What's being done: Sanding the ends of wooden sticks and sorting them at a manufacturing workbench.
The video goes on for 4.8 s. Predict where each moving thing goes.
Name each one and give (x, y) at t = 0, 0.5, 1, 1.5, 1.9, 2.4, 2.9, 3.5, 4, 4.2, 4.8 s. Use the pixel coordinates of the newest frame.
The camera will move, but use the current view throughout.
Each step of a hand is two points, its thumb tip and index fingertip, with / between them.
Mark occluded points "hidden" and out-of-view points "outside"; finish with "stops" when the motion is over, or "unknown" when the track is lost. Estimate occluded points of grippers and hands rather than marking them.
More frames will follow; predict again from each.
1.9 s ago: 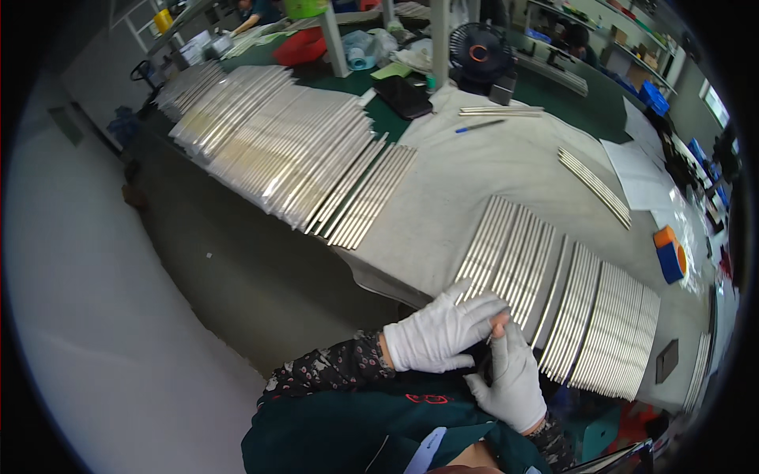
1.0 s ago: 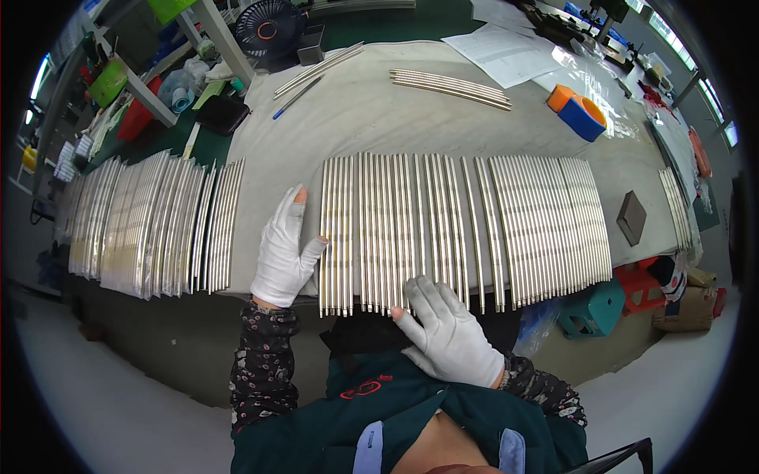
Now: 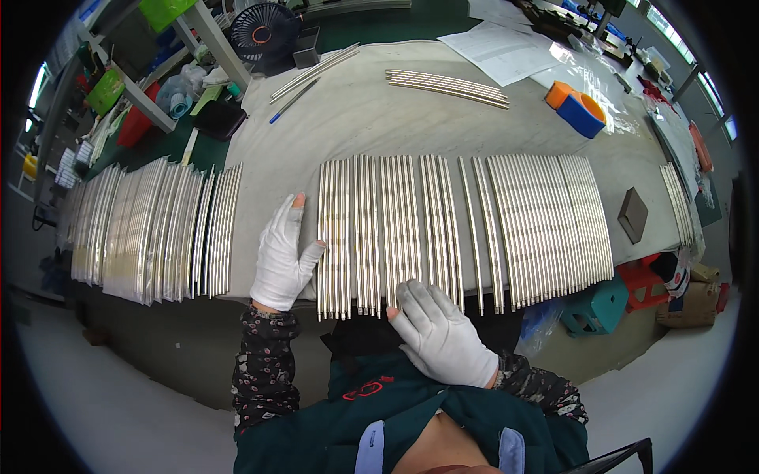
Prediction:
thin shiny stick: hidden hidden hidden hidden (461, 234) (461, 234) (461, 234) (461, 234) (467, 237) (496, 235) (600, 235)
right hand: (408, 345)/(394, 308) (400, 351)/(384, 323) (449, 338)/(464, 287) (422, 344)/(422, 299) (470, 332)/(487, 279) (473, 331)/(494, 277) (455, 336)/(465, 293) (462, 319)/(466, 291) (470, 319)/(479, 300) (533, 297)/(530, 283) (600, 306)/(604, 293)

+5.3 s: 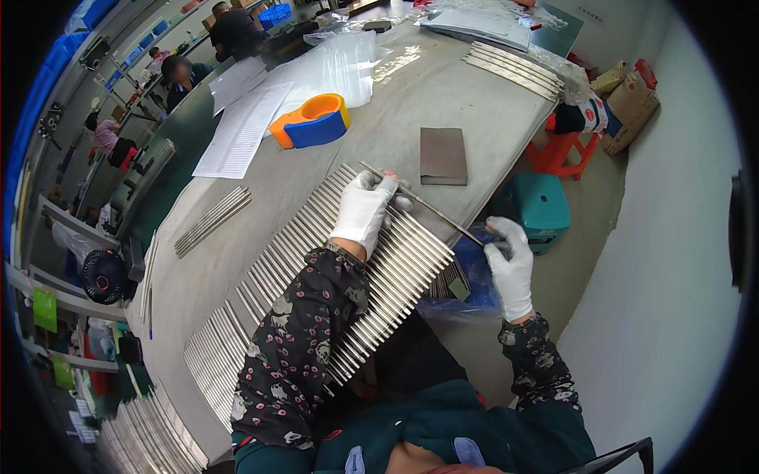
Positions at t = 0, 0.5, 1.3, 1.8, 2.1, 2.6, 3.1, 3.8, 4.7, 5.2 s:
brown sanding block: (444, 156) (447, 152) (478, 179) (482, 177) (471, 199) (473, 180) (486, 174) (460, 161) (468, 167) (468, 167)
thin shiny stick: (427, 206) (422, 201) (430, 204) (429, 206) (427, 203) (429, 202) (431, 202) (427, 203) (408, 200) hidden
left hand: (395, 171)/(395, 180) (391, 177)/(391, 179) (397, 175)/(397, 181) (395, 173)/(396, 176) (399, 174)/(395, 182) (400, 172)/(396, 181) (401, 169)/(393, 180) (395, 170)/(386, 184) (335, 266)/(320, 227) (319, 341)/(315, 288)
right hand: (489, 245)/(492, 221) (431, 167)/(446, 131) (485, 202)/(468, 170) (488, 202)/(473, 167) (476, 225)/(461, 189) (482, 199)/(467, 166) (491, 196)/(477, 162) (463, 186)/(453, 151) (461, 236)/(452, 223) (420, 288)/(415, 239)

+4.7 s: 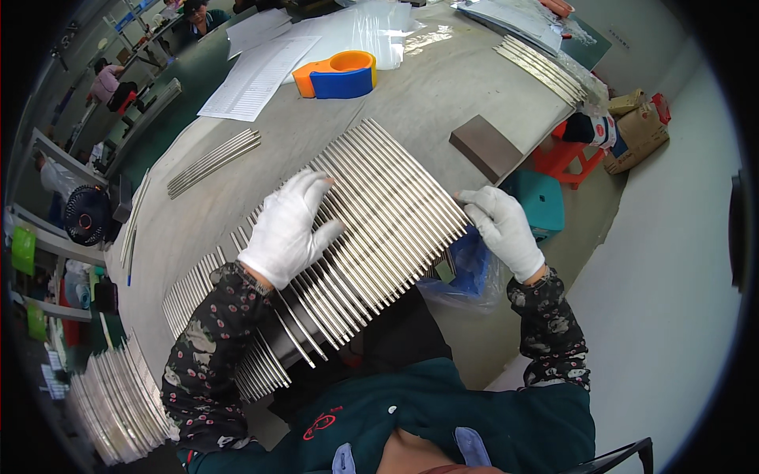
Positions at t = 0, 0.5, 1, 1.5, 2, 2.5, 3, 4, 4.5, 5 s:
thin shiny stick: hidden hidden hidden hidden hidden hidden hidden (319, 257) (344, 243) (392, 223)
large batch of shiny sticks: (320, 251) (295, 270) (290, 284) (279, 291) (269, 296) (279, 289) stops
left hand: (338, 224)/(327, 181) (309, 302)/(314, 244) (254, 345)/(232, 296) (200, 367)/(169, 333) (195, 372)/(169, 340) (193, 370)/(169, 341) unknown
right hand: (469, 213)/(462, 198) (423, 258)/(424, 207) (355, 360)/(326, 316) (378, 274)/(387, 216) (391, 268)/(407, 195) (390, 279)/(406, 211) (372, 337)/(347, 294) (372, 332)/(350, 307) (428, 276)/(414, 268) (490, 258)/(479, 246)

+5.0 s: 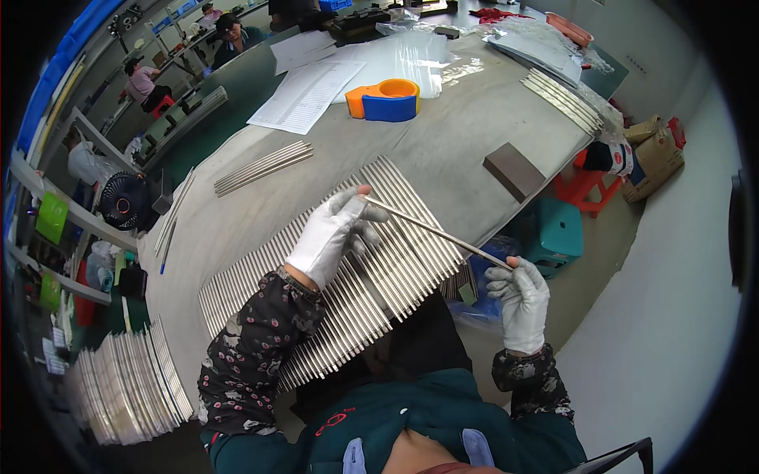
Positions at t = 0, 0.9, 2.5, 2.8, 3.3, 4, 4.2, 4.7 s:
thin shiny stick: (436, 231) (276, 172) (282, 179) (283, 176) (283, 172) (268, 173) stops
left hand: (358, 194)/(366, 191) (207, 187)/(216, 188) (265, 207)/(239, 187) (266, 200)/(240, 182) (269, 191)/(239, 176) (375, 384)/(386, 313) (383, 381)/(393, 314) (392, 366)/(398, 307)
right hand: (518, 267)/(509, 257) (507, 227)/(508, 202) (505, 198)/(502, 186) (507, 198)/(503, 185) (505, 197)/(501, 186) (485, 189)/(482, 179) (484, 192)/(480, 181) (468, 209)/(470, 185)

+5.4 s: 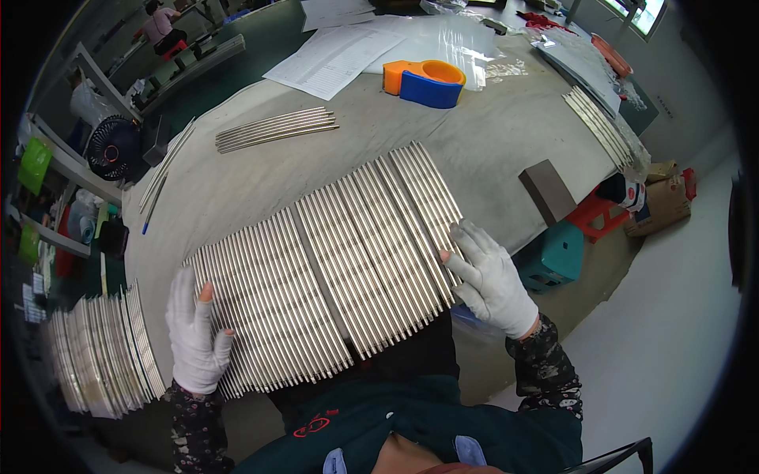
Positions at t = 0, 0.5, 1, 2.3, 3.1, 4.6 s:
left hand: (232, 332)/(205, 281) (172, 346)/(143, 327) (172, 346)/(145, 326) (170, 346)/(155, 330) (172, 345)/(157, 328) unknown
right hand: (452, 292)/(443, 253) (465, 296)/(464, 245) (475, 283)/(479, 241) (477, 293)/(489, 238) (461, 302)/(475, 253) (442, 333)/(452, 284)

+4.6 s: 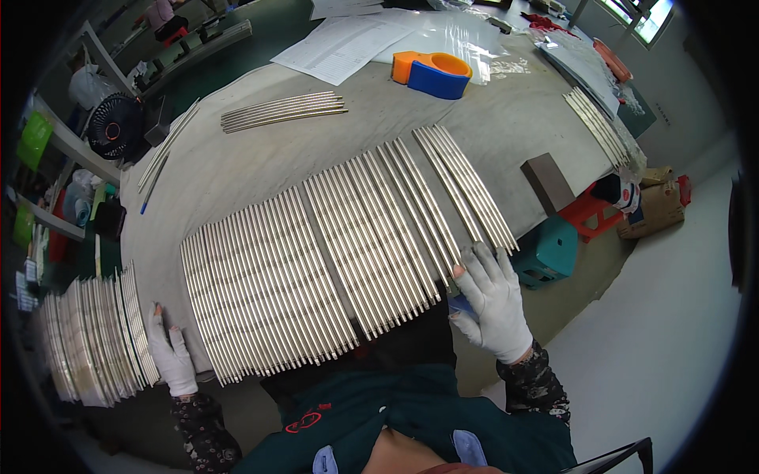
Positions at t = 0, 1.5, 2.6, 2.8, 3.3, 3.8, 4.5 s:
thin shiny stick: (414, 213) (414, 212) (300, 128) (299, 133) (294, 130) (290, 128) (286, 129)
large batch of shiny sticks: (342, 255) (328, 274) stops
right hand: (447, 319)/(458, 269) (447, 280)/(452, 273) (360, 129)/(357, 116) (370, 135)/(361, 112) (364, 141)/(361, 122) (351, 143)/(361, 115) (351, 147)/(360, 118)

